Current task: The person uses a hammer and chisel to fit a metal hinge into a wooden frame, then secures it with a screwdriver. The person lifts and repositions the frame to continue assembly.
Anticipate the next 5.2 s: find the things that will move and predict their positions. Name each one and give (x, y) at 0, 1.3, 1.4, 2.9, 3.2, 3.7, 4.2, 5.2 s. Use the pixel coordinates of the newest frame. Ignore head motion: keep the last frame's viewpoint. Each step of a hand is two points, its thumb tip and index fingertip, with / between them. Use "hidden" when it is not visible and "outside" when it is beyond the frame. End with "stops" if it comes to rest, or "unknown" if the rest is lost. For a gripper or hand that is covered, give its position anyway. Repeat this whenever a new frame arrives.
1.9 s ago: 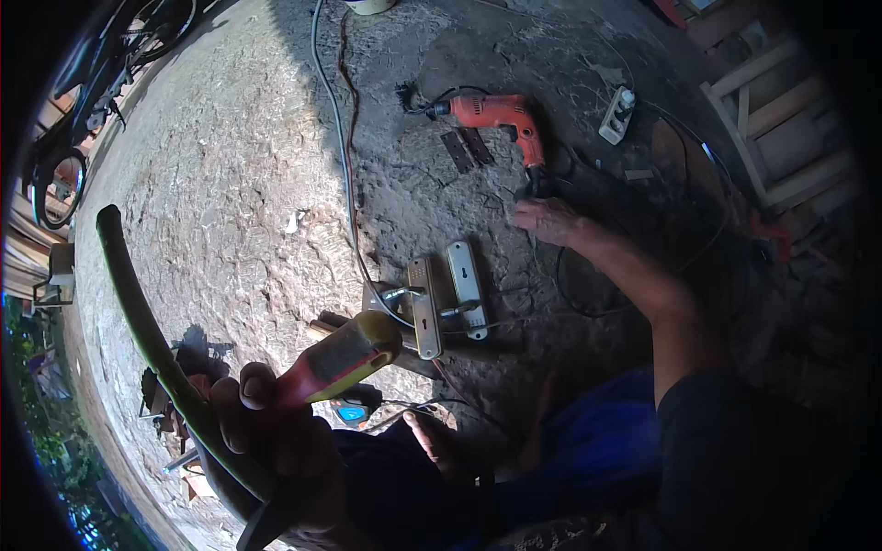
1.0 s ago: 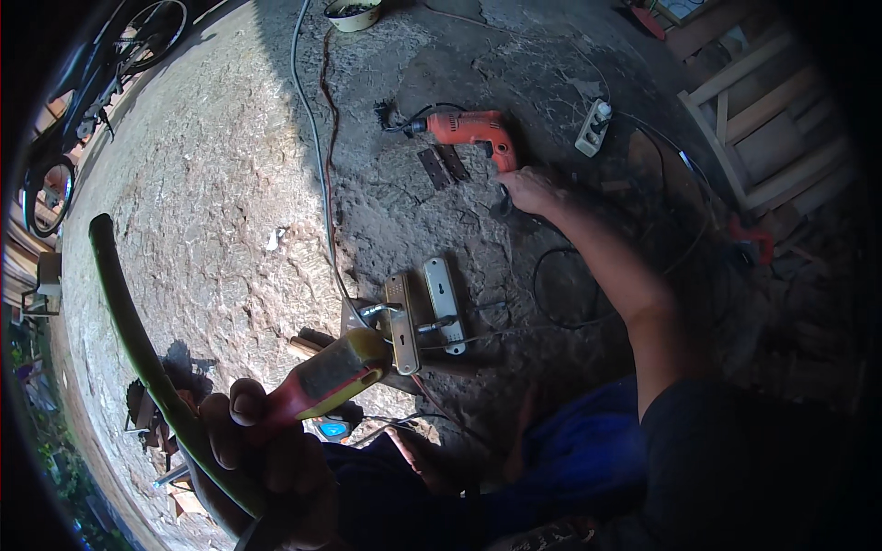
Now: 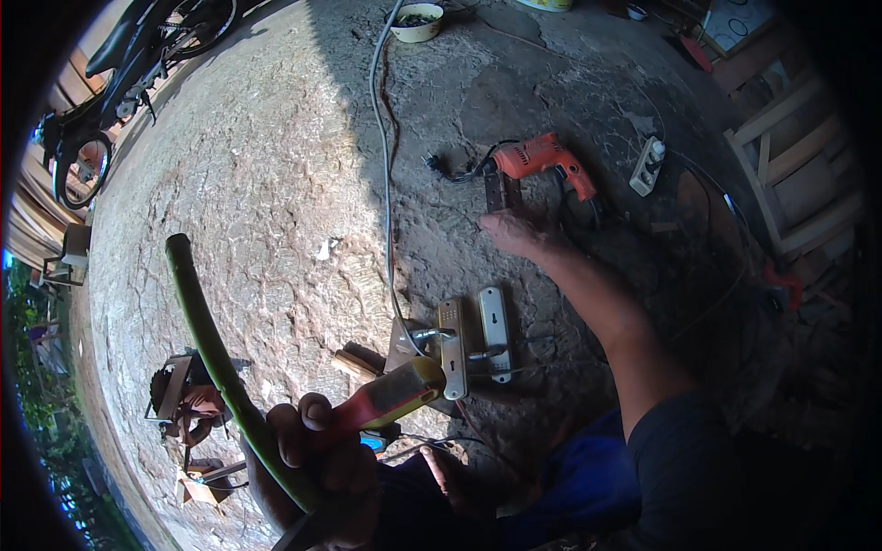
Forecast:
green-handled hammer: (232, 393) (247, 385) (248, 385) (259, 376) (257, 374) (284, 351) (360, 302) hidden
red and yellow screwdriver: (358, 410) (363, 387) (364, 388) (371, 385) (372, 385) (398, 364) (418, 365) hidden
dark metal hinge: (502, 191) (502, 191) (502, 191) (496, 195) (498, 216) (490, 222) (547, 206) hidden
left hand: (246, 414)/(287, 448) (255, 403)/(293, 427) (255, 403)/(293, 428) (263, 396)/(302, 422) (261, 396)/(298, 421) (285, 368)/(324, 386) (372, 354)/(424, 381) unknown
right hand: (487, 235)/(484, 230) (522, 198)/(525, 207) (520, 200)/(524, 209) (496, 216)/(511, 217) (499, 230)/(516, 230) (488, 241)/(500, 238) (548, 214)/(535, 221) unknown

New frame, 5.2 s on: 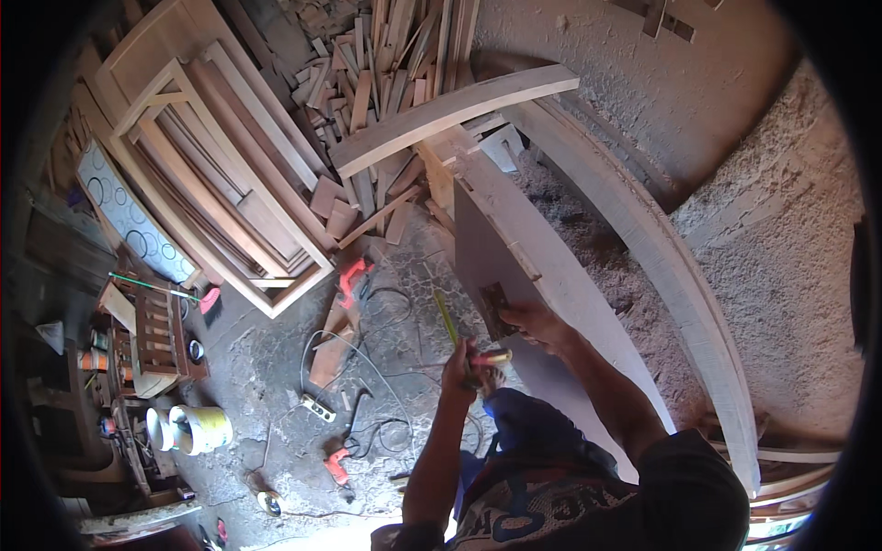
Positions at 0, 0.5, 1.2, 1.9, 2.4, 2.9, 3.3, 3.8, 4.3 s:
green-handled hammer: (451, 328) (490, 237) (498, 229) (525, 215) (529, 213) (533, 215) (530, 214) stops
red and yellow screwdriver: (485, 360) (519, 314) (512, 307) hidden hidden (507, 294) stops
dark metal hinge: (498, 310) (516, 282) (514, 279) (514, 277) stops
left hand: (458, 339)/(473, 341) (509, 296)/(504, 301) (509, 291)/(504, 292) (512, 274)/(506, 278) (521, 270)/(512, 273) stops
right hand: (502, 312)/(503, 324) (523, 282)/(528, 288) (523, 275)/(537, 282) (519, 286)/(534, 284) (564, 294)/(559, 287) (576, 285)/(565, 278) (575, 287)/(572, 273) (575, 267)/(573, 260) (517, 257)/(518, 258)

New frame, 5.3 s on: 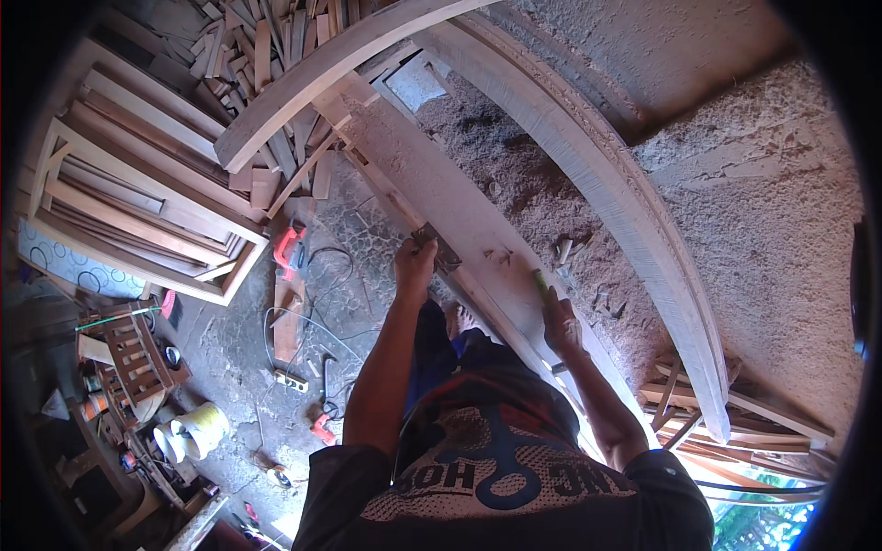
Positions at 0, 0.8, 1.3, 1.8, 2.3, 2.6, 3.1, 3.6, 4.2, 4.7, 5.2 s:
green-handled hammer: (549, 300) (525, 345) (525, 345) (525, 345) (525, 345) (525, 345) (533, 323) (538, 309) (507, 260) (418, 245) (413, 248)
left hand: (434, 241)/(431, 246) (434, 239)/(425, 250) (441, 239)/(431, 242) (446, 238)/(435, 245) (444, 240)/(432, 245) (435, 237)/(417, 227) stops
right hand: (543, 312)/(549, 290) (513, 243)/(516, 235) (437, 223)/(432, 225) (432, 224)/(433, 228) (432, 224)/(434, 228) (428, 227)/(431, 229) (427, 228)/(434, 228) (558, 337)/(546, 332) (535, 265)/(528, 252) (468, 259)/(452, 226) (462, 255)/(447, 222)

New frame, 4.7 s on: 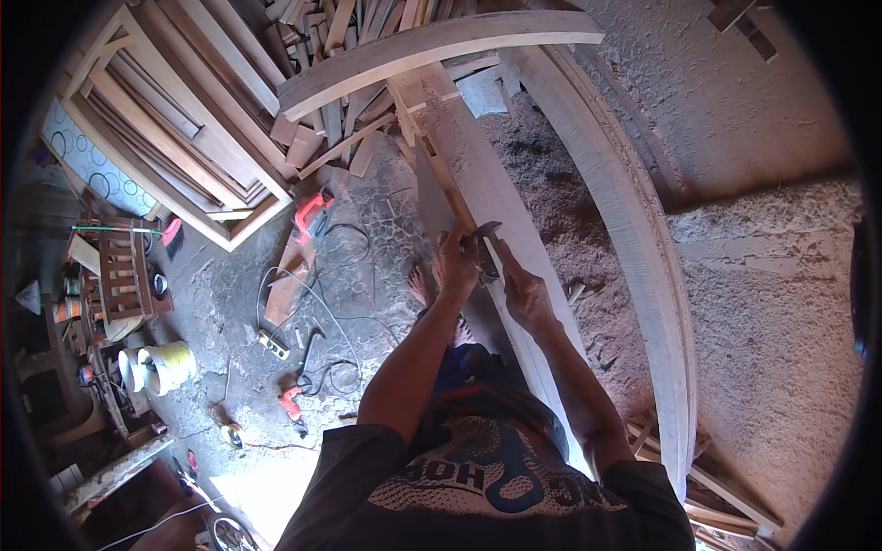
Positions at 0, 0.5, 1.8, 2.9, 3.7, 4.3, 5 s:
green-handled hammer: (496, 248) (491, 248) (499, 253) (550, 286) (517, 273) stops
left hand: (472, 237)/(466, 235) (474, 237)/(468, 233) (480, 246)/(465, 249) (480, 264)/(469, 269) (486, 264)/(477, 264) stops
right hand: (507, 274)/(504, 240) (503, 269)/(500, 234) (497, 274)/(494, 238) (529, 289)/(534, 287) (501, 271)/(499, 272) (512, 271)/(509, 274) (501, 271)/(499, 272)

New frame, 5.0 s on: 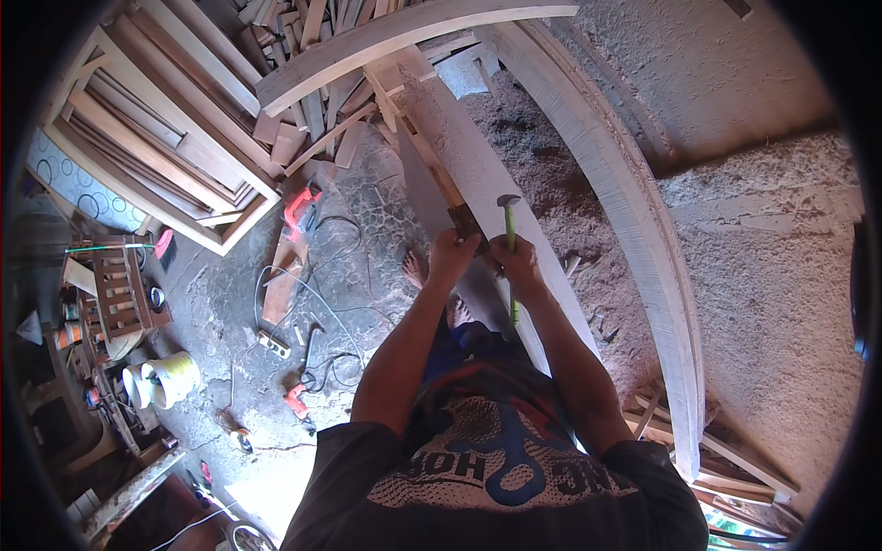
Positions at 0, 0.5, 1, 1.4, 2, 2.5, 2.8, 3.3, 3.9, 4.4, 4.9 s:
green-handled hammer: (511, 244) (510, 243) (509, 242) (505, 243) (514, 254) (517, 256) (509, 259) (506, 260) (516, 259) (532, 248) (517, 231)
left hand: (478, 238)/(466, 240) (478, 238)/(448, 222) (477, 238)/(448, 221) (479, 248)/(475, 239) (483, 251)/(480, 245) (483, 250)/(480, 244) (482, 250)/(478, 242) (482, 250)/(478, 243) (477, 252)/(475, 243) (465, 242)/(453, 234) (472, 245)/(457, 236)
right hand: (492, 245)/(490, 246) (491, 243)/(489, 247) (490, 244)/(488, 245) (486, 243)/(486, 245) (512, 267)/(513, 239) (517, 275)/(515, 245) (513, 277)/(509, 247) (509, 279)/(508, 248) (520, 275)/(520, 248) (522, 253)/(528, 258) (498, 234)/(497, 235)

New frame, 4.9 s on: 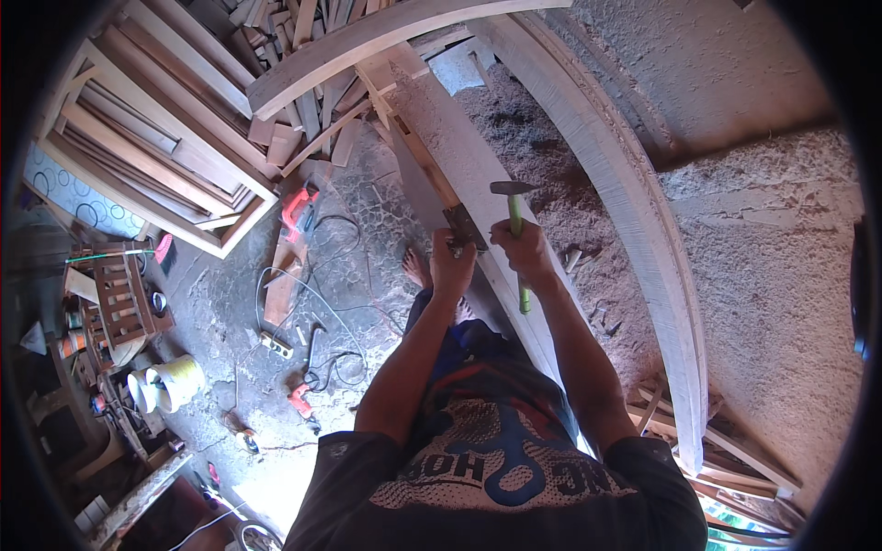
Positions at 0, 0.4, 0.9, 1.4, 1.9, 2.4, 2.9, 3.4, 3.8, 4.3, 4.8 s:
green-handled hammer: (517, 230) (496, 230) (496, 229) (493, 230) (501, 241) (496, 247) (502, 247) (504, 243) (533, 233) (515, 230) (504, 212)
red and yellow screwdriver: (453, 248) (455, 245) hidden hidden hidden hidden hidden hidden (454, 240) (452, 232) (451, 227)
left hand: (472, 244)/(457, 235) (473, 245)/(453, 230) (475, 244)/(450, 227) (471, 242)/(464, 232) (472, 239)/(466, 235) (472, 237)/(466, 234) (475, 247)/(462, 228) (477, 249)/(458, 224) (476, 248)/(450, 223) (467, 230)/(448, 219) (467, 231)/(445, 212)
right hand: (498, 234)/(497, 234) (477, 231)/(477, 232) (477, 231)/(476, 233) (472, 233)/(475, 232) (503, 255)/(503, 223) (502, 269)/(497, 237) (506, 269)/(502, 234) (504, 270)/(498, 233) (528, 245)/(533, 242) (511, 243)/(518, 245) (481, 214)/(479, 218)

